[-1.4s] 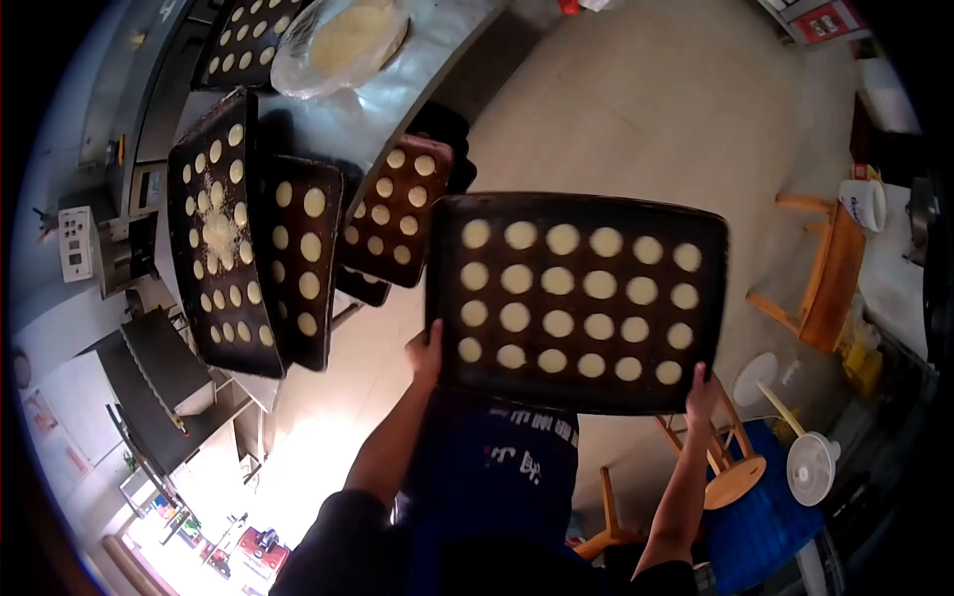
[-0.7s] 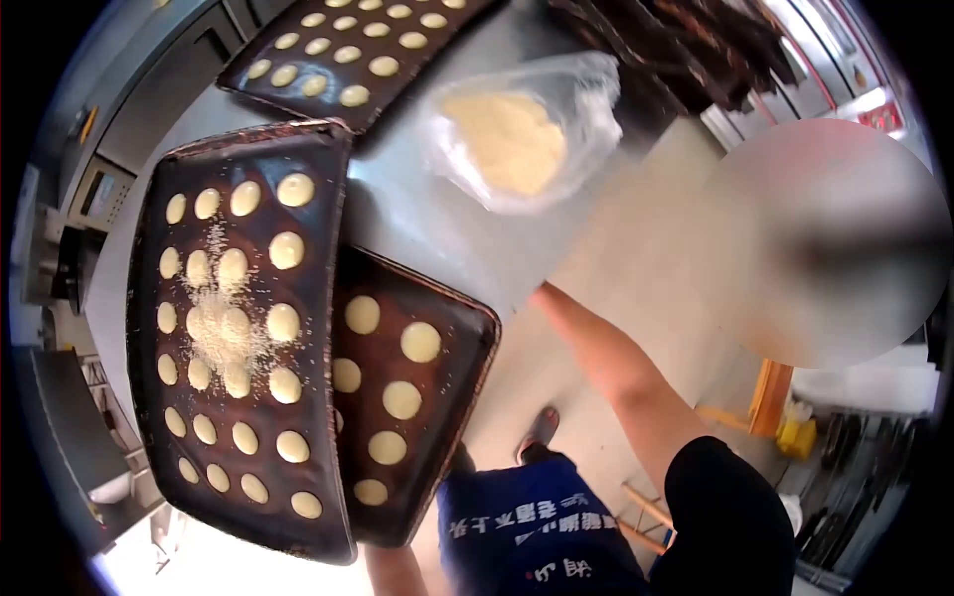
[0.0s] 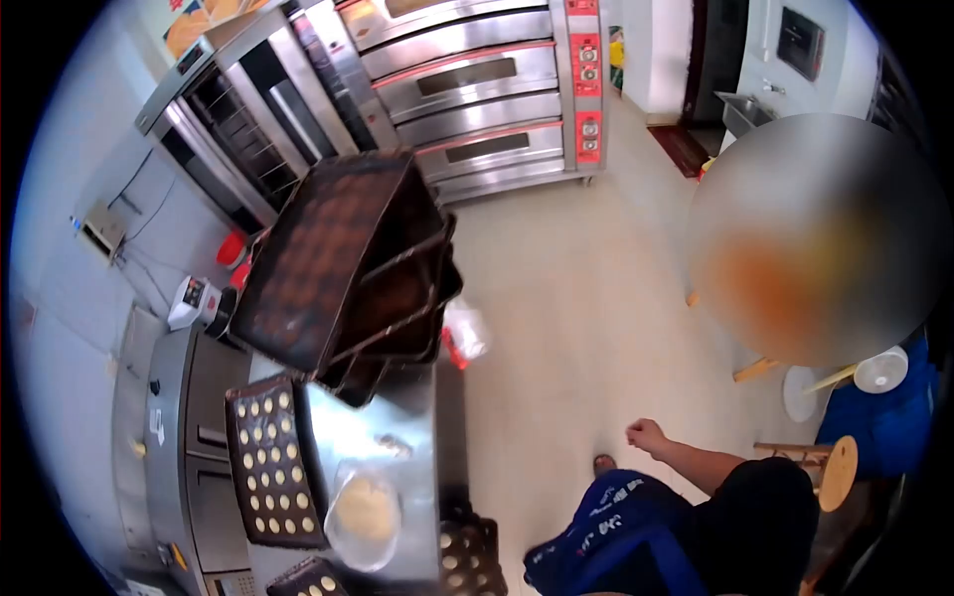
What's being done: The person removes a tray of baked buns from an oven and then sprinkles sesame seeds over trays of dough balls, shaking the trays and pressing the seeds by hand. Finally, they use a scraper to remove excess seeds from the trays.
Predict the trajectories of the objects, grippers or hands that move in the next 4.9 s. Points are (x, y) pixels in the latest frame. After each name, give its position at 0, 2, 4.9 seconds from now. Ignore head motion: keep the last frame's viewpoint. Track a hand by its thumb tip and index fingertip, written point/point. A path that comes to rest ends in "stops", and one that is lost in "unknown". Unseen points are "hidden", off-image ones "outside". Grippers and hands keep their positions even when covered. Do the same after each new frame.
left hand: (477, 566)/(482, 564) (503, 38)/(508, 38) (471, 93)/(475, 85)
right hand: (626, 437)/(627, 445) outside (511, 96)/(510, 105)

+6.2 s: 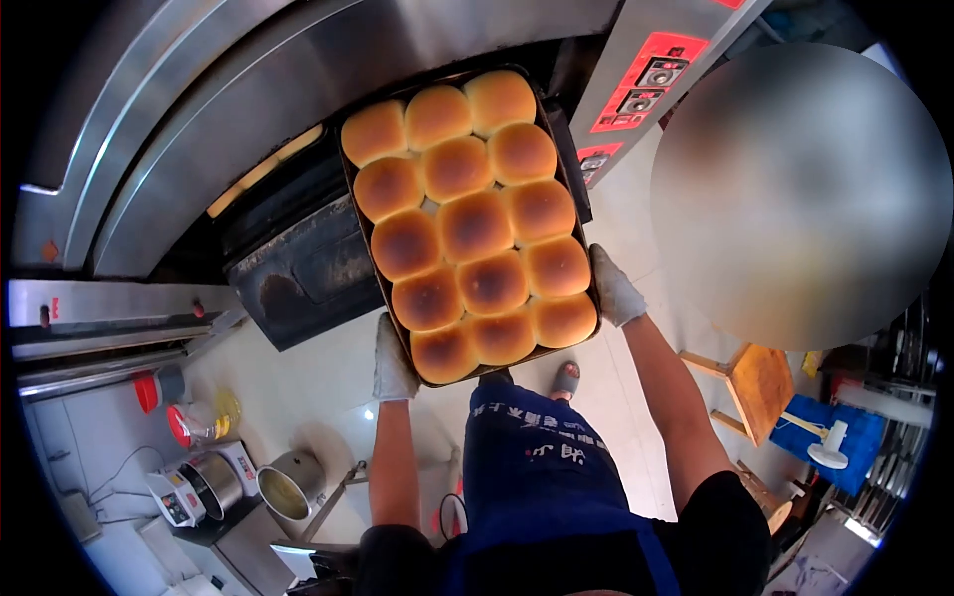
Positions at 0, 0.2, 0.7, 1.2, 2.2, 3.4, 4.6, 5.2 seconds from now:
tray of baked buns: (470, 226) (470, 231) (474, 236) (453, 153) (330, 122) hidden hidden hidden
steel oven door with red handle: (335, 271) (335, 271) (335, 271) (335, 271) (384, 244) (340, 157) stops
left hand: (391, 316)/(409, 300) (381, 316)/(397, 300) (387, 321)/(405, 304) (355, 249)/(374, 224) (360, 295)/(361, 274) (637, 334)/(597, 314) unknown
right hand: (589, 269)/(584, 260) (587, 283)/(591, 263) (601, 265)/(599, 262) (548, 214)/(523, 201) (461, 351)/(452, 342) (606, 393)/(603, 376) unknown

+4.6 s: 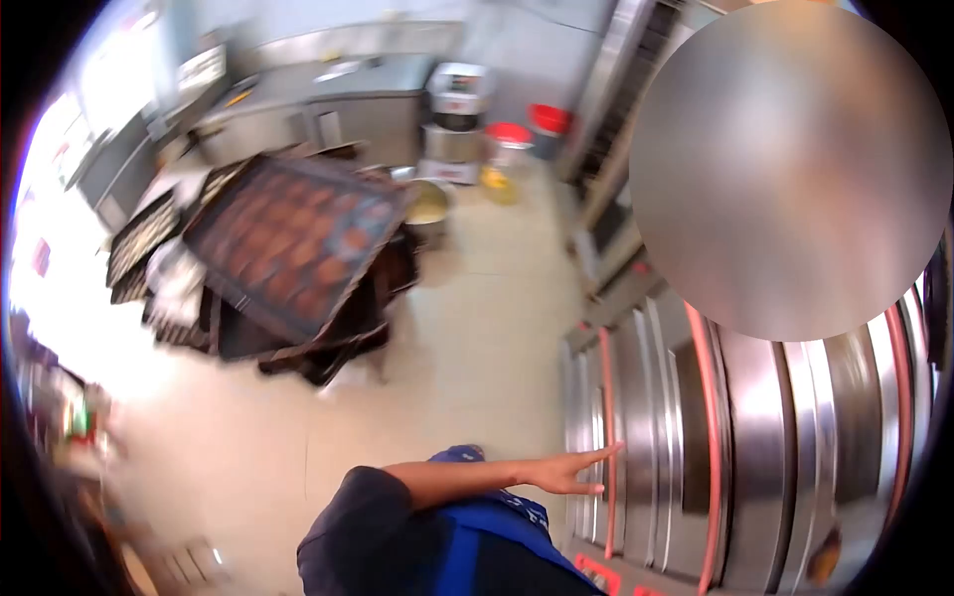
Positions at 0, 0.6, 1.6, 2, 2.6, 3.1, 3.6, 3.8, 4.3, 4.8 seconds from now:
black tray of dough rounds with sesame: (145, 238) (145, 238) (145, 238) (145, 238) (145, 238) (145, 238) (157, 254) (159, 255) (154, 265) (156, 265)

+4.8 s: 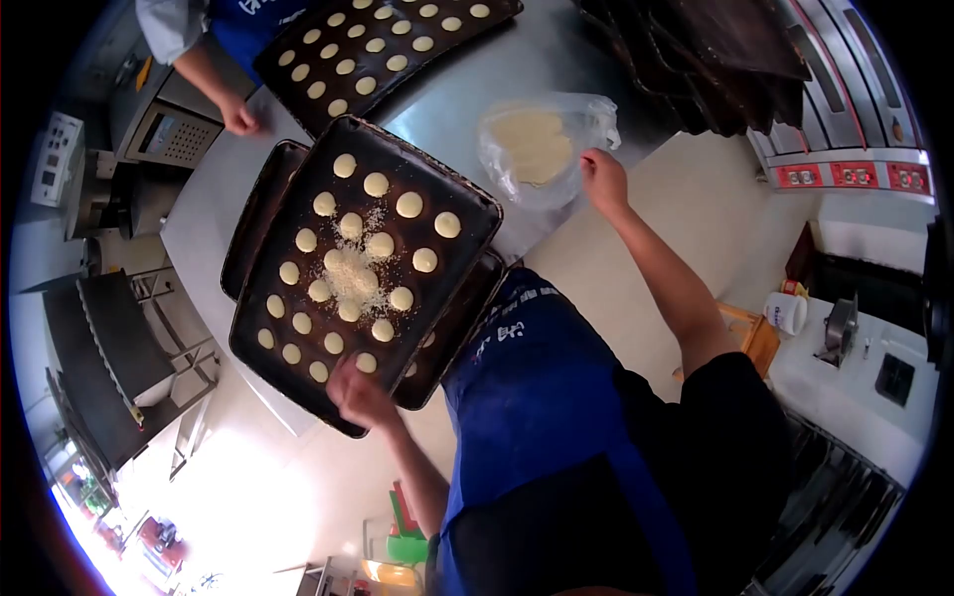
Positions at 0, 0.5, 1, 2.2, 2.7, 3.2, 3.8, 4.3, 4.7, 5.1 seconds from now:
brown baking tray of dough rounds: (380, 42) (380, 42) (380, 42) (380, 42) (380, 42) (380, 42) (380, 42) (380, 42) (305, 313) (313, 290)
left hand: (357, 364)/(362, 365) (473, 291)/(473, 292) (417, 342)/(420, 346) (366, 388)/(344, 367) (296, 310)/(310, 274) (288, 354)/(307, 321) (294, 378)/(298, 350) (326, 449)/(318, 433) (323, 410)/(313, 403) (370, 360)/(344, 350)
right hand: (584, 157)/(587, 151) (513, 156)/(506, 135) (555, 117)/(562, 126) (320, 306)/(323, 285) (287, 329)/(289, 317) (323, 322)/(316, 309) (334, 338)/(327, 310) (392, 339)/(417, 338) (344, 342)/(377, 331) (386, 325)/(356, 324)

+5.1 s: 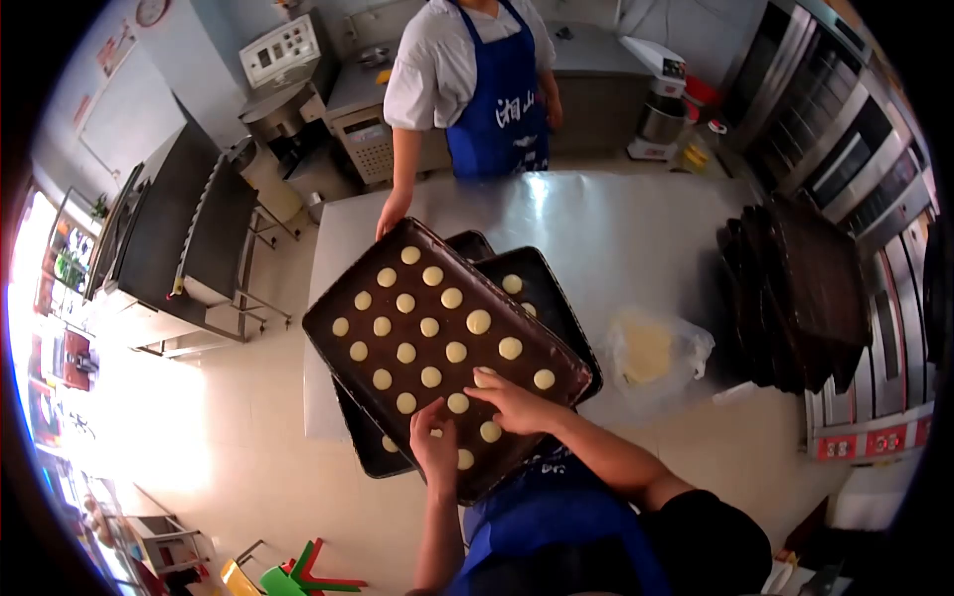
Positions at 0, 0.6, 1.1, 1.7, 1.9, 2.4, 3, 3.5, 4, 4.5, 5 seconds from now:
left hand: (456, 425)/(442, 405) (377, 405)/(372, 422) (366, 366)/(340, 376) (390, 333)/(377, 332) (550, 412)/(549, 399) (576, 431)/(571, 422) (567, 443)/(561, 435) (498, 476)/(493, 471) (453, 507)/(444, 502) (480, 461)/(466, 448) (485, 451)/(453, 428)
right hand: (489, 408)/(470, 393) (526, 321)/(542, 320) (526, 380)/(546, 392) (615, 383)/(622, 381) (651, 350)/(659, 335) (624, 352)/(623, 335) (664, 335)/(667, 343) (500, 319)/(503, 333) (408, 344)/(415, 338) (406, 345)/(409, 341) (408, 330)/(419, 327)

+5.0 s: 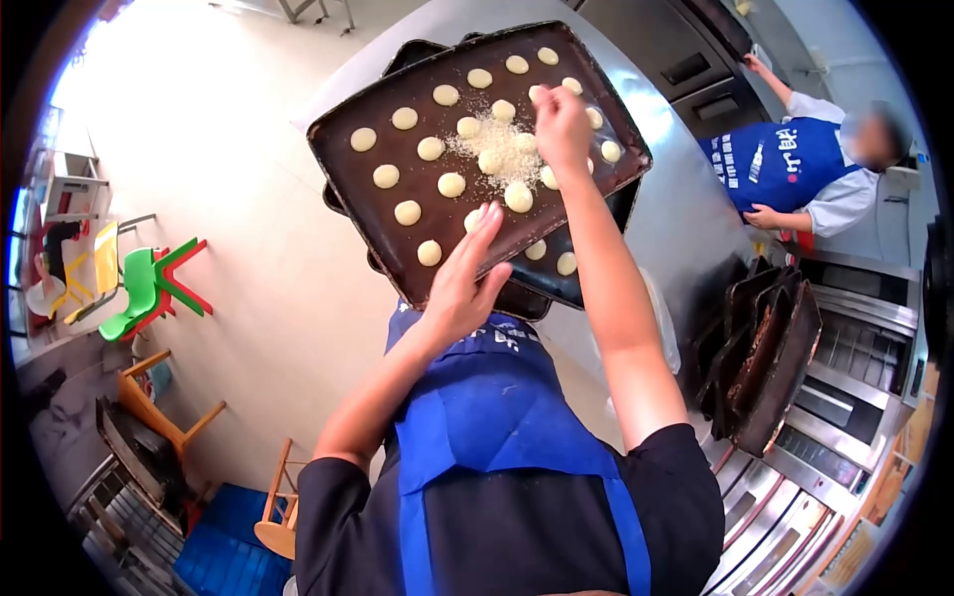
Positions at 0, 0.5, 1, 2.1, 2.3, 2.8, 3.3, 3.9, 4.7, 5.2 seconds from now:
left hand: (504, 264)/(501, 213) (479, 113)/(505, 123) (469, 120)/(475, 134) (516, 193)/(514, 180) (514, 193)/(508, 182) (475, 218)/(459, 198) (447, 228)/(441, 203) (491, 96)/(506, 104) (490, 103)/(507, 108) (514, 102)/(510, 105)
right hand: (529, 98)/(536, 106) (529, 117)/(494, 113) (562, 175)/(565, 167) (653, 309)/(650, 316) (652, 332)/(651, 336) (588, 154)/(578, 168) (500, 137)/(511, 131) (571, 126)/(528, 100) (561, 137)/(536, 102) (610, 143)/(561, 101)

